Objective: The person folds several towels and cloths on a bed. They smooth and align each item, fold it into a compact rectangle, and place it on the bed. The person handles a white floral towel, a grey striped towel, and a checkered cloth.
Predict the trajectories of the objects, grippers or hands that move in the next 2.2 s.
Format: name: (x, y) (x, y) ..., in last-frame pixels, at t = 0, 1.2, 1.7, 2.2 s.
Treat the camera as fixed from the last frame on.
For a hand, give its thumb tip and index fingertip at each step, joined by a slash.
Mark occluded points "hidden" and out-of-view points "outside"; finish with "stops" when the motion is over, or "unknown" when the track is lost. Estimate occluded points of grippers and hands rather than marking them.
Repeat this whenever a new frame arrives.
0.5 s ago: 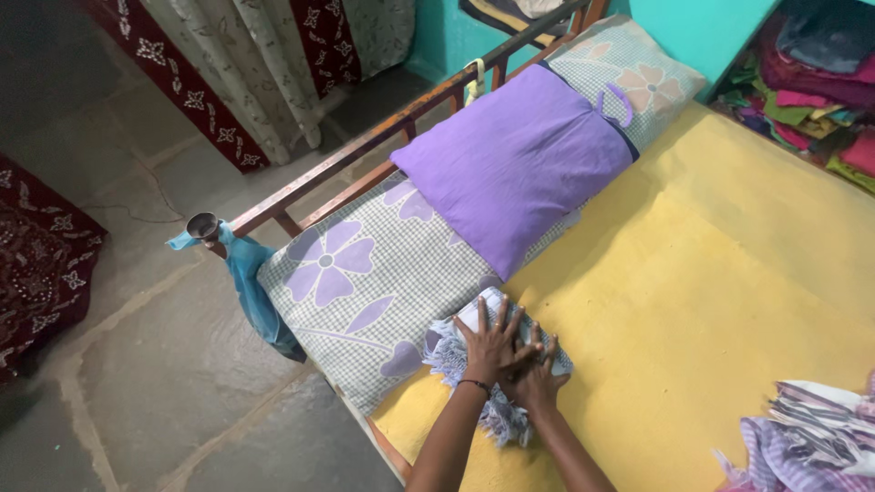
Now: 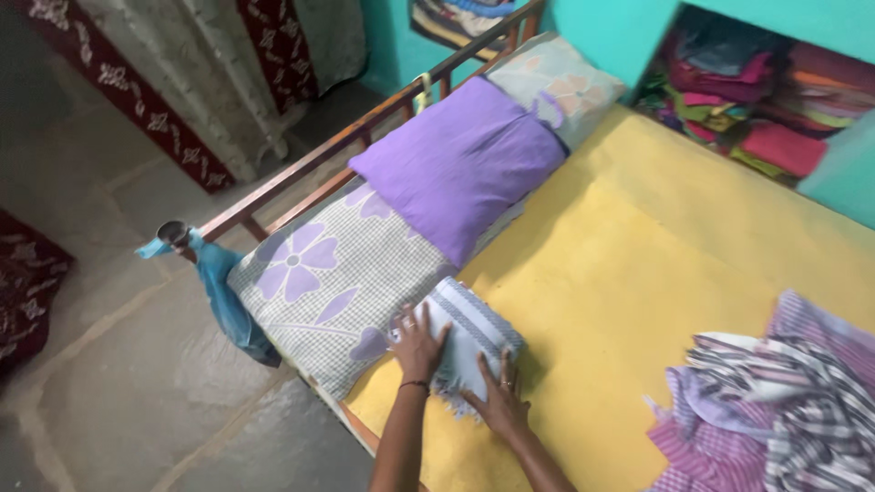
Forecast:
grey striped fringed towel: (465, 342) (472, 360) stops
pink and purple checkered cloth: (714, 444) (714, 444) (720, 463) outside
left hand: (451, 322)/(424, 299) (669, 436)/(679, 379) (669, 440)/(675, 390) (750, 421)/(756, 403)
right hand: (460, 394)/(482, 353) (707, 455)/(708, 430) (727, 430)/(725, 424) (783, 427)/(781, 414)

